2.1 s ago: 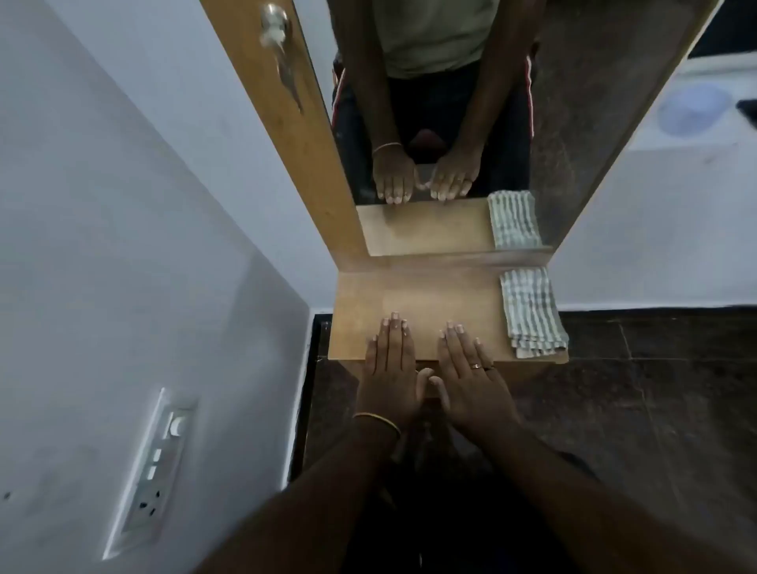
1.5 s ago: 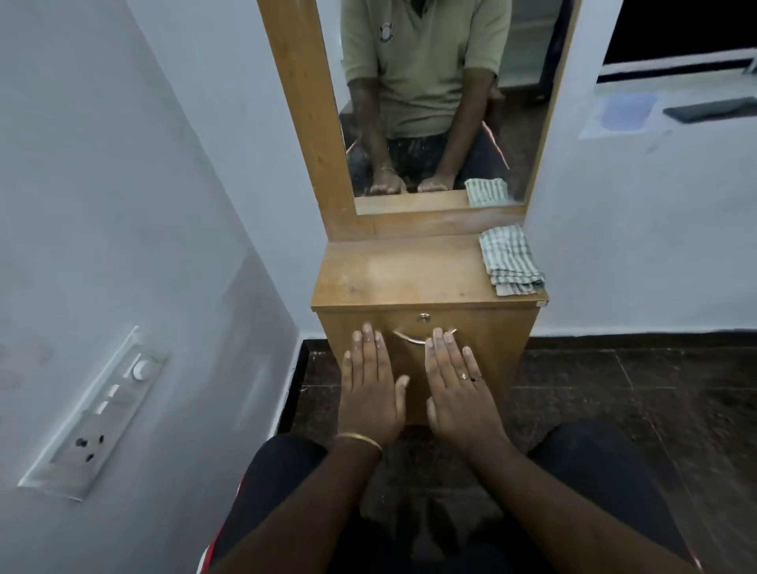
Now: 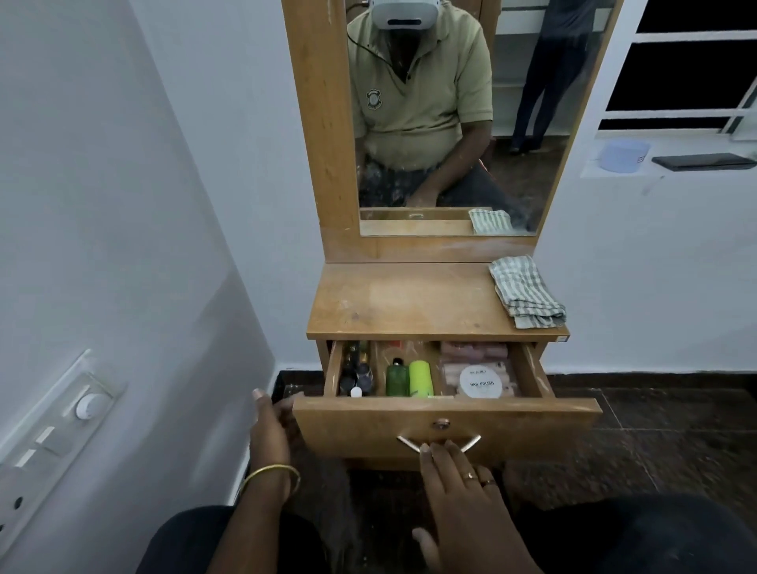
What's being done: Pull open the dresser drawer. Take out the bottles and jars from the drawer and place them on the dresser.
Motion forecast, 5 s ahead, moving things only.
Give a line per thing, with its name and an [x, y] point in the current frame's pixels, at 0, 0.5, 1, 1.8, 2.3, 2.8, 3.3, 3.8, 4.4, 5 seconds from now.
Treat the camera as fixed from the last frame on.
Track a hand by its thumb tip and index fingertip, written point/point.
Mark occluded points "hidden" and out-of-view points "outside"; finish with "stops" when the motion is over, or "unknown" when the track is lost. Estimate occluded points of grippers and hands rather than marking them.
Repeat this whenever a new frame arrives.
wooden dresser drawer: [440, 396] [442, 436] [441, 444] [440, 455] stops
lime green nail polish: hidden [347, 395] [347, 395] [347, 395] [347, 395] [367, 380] [390, 377] [396, 288] [372, 256] [369, 256]
yellow nail polish: hidden [342, 417] [342, 417] [342, 417] [342, 417] [342, 417] [355, 422] [366, 315] [349, 257] [348, 252]
left hand: [257, 390]/[304, 395] [278, 374]/[312, 389] unknown
right hand: outside/[428, 483] [434, 523]/[429, 518] unknown

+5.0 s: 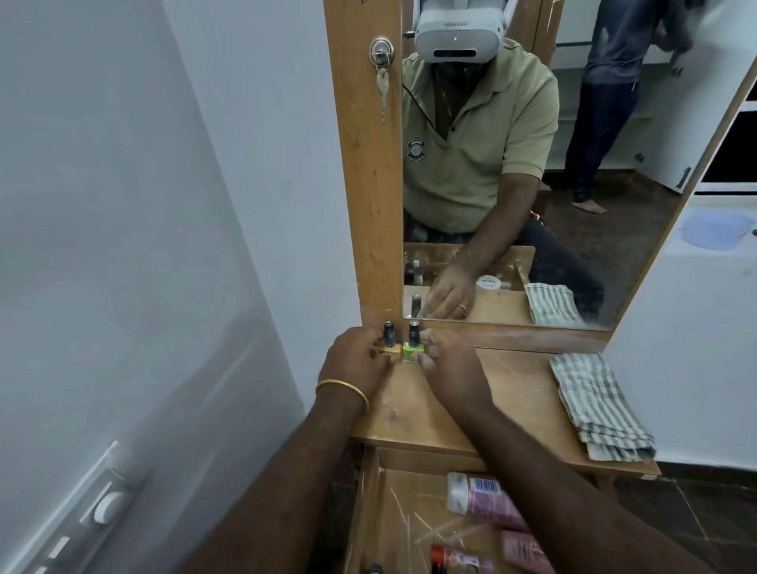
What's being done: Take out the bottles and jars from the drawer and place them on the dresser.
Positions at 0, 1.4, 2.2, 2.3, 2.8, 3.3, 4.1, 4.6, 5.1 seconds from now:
beige nail polish: hidden [376, 569] [393, 447] [393, 408] [386, 355] [385, 350] [390, 347] [390, 358] [390, 358]
clear nail polish with gray cap: outside outside [408, 534] [410, 524] [422, 473] [415, 360] [410, 349] stops
white nail polish with black cap: outside outside outside outside outside outside outside outside [379, 563]
left hand: [394, 352]/[384, 336] outside/[393, 572] [381, 425]/[390, 416] [380, 383]/[389, 373] [380, 338]/[387, 328] [382, 368]/[376, 331] [387, 358]/[380, 341] [382, 465]/[375, 450] outside
right hand: [417, 355]/[415, 344] outside outside outside [413, 498]/[422, 485] [410, 364]/[416, 358] [407, 366]/[413, 348] [408, 440]/[413, 425] outside

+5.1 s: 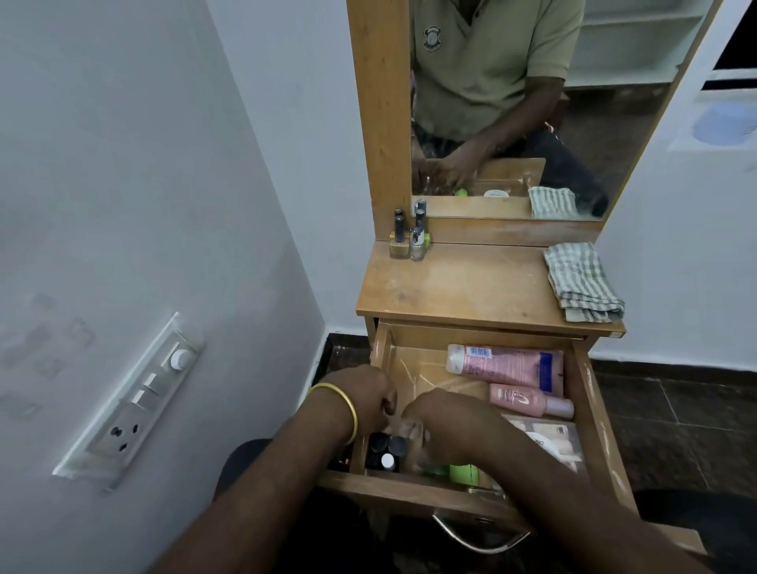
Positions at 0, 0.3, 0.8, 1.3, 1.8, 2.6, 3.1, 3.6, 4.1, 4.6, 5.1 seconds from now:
white nail polish with black cap: [390, 394] [395, 373] [405, 337] [399, 257] stops
glass nail polish with gray cap: [397, 446] [398, 445] [420, 381] [429, 264] [416, 254] stops
dark nail polish with white cap: [388, 462] [388, 462] [388, 462] [388, 462] [388, 462] [388, 462] [388, 462] [387, 463] [414, 426] [421, 412] [435, 315]
brown nail polish with round black cap: [378, 444] [378, 444] [378, 444] [378, 444] [378, 444] [378, 444] [378, 444] [381, 438] [383, 432] [385, 427] [385, 294]
left hand: [387, 418]/[394, 410] [384, 413]/[379, 410] [389, 316]/[388, 306] [381, 240]/[389, 226] [403, 253]/[396, 235] [398, 265]/[388, 248] [387, 365]/[393, 358] [377, 438]/[385, 432] [382, 449]/[388, 436] [384, 439]/[394, 417] [404, 309]/[397, 286]
right hand: [419, 463]/[401, 441] [403, 463]/[395, 438] [415, 391]/[427, 388] [423, 265]/[429, 263] [410, 257]/[417, 254] [416, 273]/[422, 256] [403, 390]/[403, 377] [397, 470]/[375, 456] [414, 433]/[413, 419] [420, 415]/[419, 405] [438, 313]/[441, 304]

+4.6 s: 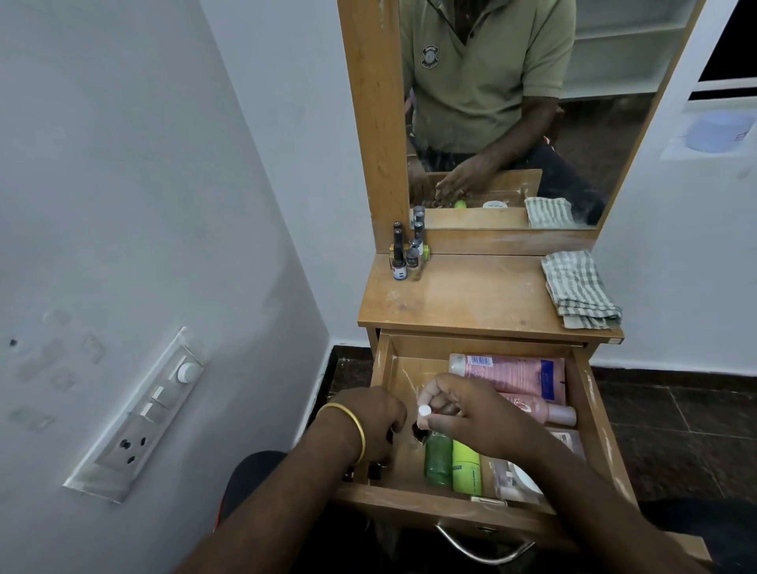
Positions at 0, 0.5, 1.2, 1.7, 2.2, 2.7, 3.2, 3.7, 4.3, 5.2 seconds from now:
dark nail polish with white cap: [422, 420] [434, 323] [409, 273] stops
brown nail polish with round black cap: [388, 436] [385, 304] [394, 273] stops
small nail polish with square black cap: [375, 471] [375, 471] [375, 471] [375, 471] [375, 471] [375, 471] [389, 398] [402, 326] [393, 280] [395, 278]
pink lip balm with red cap: [455, 411] [455, 411] [455, 411] [455, 411] [455, 411] [455, 411] [455, 411] [455, 411] [455, 411] [442, 379]
left hand: [387, 448]/[396, 426] [404, 319]/[397, 296] [402, 293]/[385, 268] [399, 291]/[383, 274] [401, 299]/[385, 275] [383, 340]/[370, 315] [388, 354]/[383, 337] [401, 348]/[403, 330] [397, 293]/[389, 279] [399, 297]/[389, 285]
right hand: [421, 423]/[420, 413] [437, 321]/[440, 313] [410, 273]/[412, 261] [410, 285]/[416, 267] [421, 292]/[419, 269] [377, 457]/[393, 447] [373, 469]/[385, 468] [408, 320]/[412, 327] [458, 377]/[451, 374] [440, 384]/[443, 374]

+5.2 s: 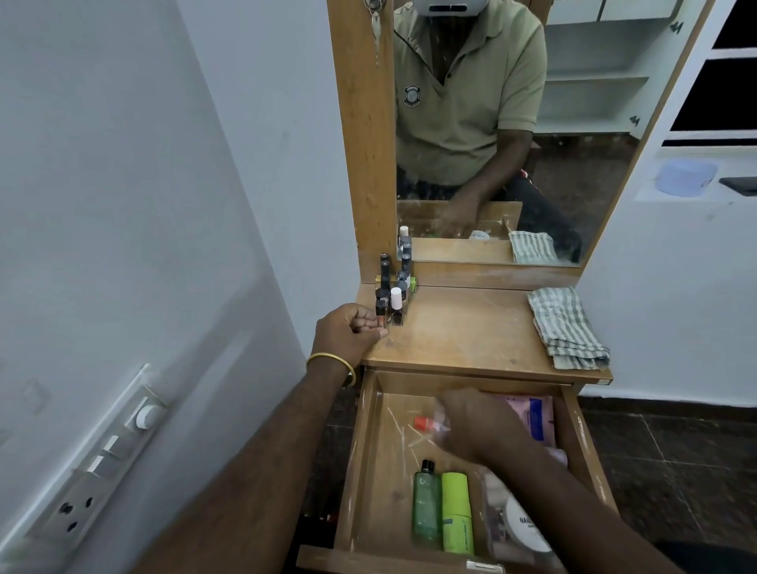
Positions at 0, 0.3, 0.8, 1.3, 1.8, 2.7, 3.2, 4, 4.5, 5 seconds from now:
pink lip balm with red cap: [432, 424] [418, 335] [400, 311] stops
clear green bottle with black cap: [426, 504] [426, 504] [426, 504] [426, 504] [426, 504] [425, 509] [405, 388] [374, 325] stops
neon yellow roll-on bottle: [457, 512] [457, 512] [457, 512] [457, 512] [457, 512] [457, 512] [457, 512] [457, 512] [457, 523] [455, 434]
left hand: [386, 333]/[375, 320] [385, 336]/[376, 322] [385, 335]/[377, 323] [384, 334]/[375, 323] [373, 353]/[352, 318] [399, 418]/[407, 413] [398, 400]/[398, 378] [369, 333]/[366, 323] [375, 338]/[344, 310] [418, 401]/[430, 377]
right hand: [429, 428]/[432, 416] [409, 348]/[422, 349] [391, 324]/[399, 311] [384, 330]/[403, 307] [423, 488]/[422, 438] [424, 485]/[423, 475] [403, 373]/[405, 363] [444, 467]/[450, 448] [431, 504]/[451, 459] [443, 437]/[455, 392]

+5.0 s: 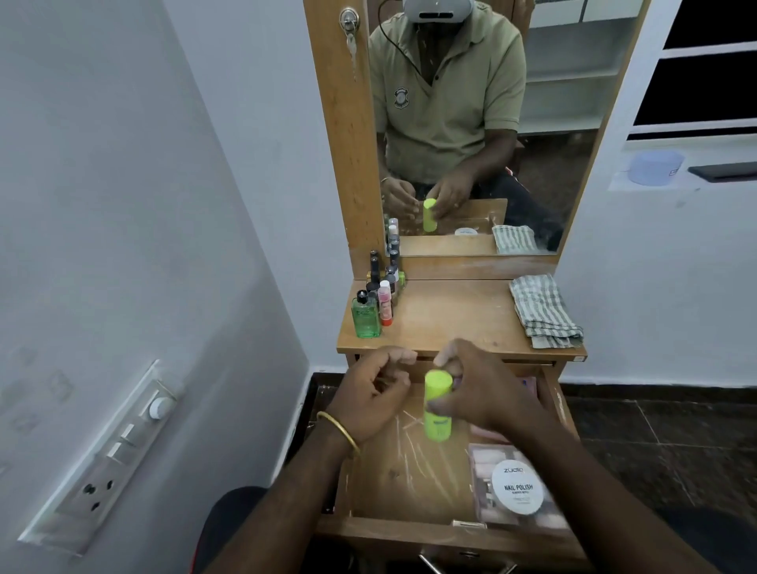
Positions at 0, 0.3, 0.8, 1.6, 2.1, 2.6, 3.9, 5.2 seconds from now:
neon yellow roll-on bottle: [438, 405] [436, 329] [434, 286] [414, 267] stops
small pink bottle with pale cap: [487, 433] [487, 433] [487, 433] [487, 433] [487, 433] [524, 431] [457, 290] [437, 263]
left hand: [405, 379]/[415, 357] [434, 370]/[430, 344] [443, 345]/[421, 308] [435, 341]/[431, 327] [455, 366]/[449, 357] [492, 426]/[491, 410] [449, 316]/[450, 307] [450, 332]/[432, 305]
right hand: [428, 411]/[438, 370] [434, 339]/[441, 287] [423, 312]/[439, 293] [407, 292]/[421, 276] [464, 325]/[471, 315] [501, 346]/[508, 336] [449, 312]/[455, 298] [459, 303]/[459, 284]

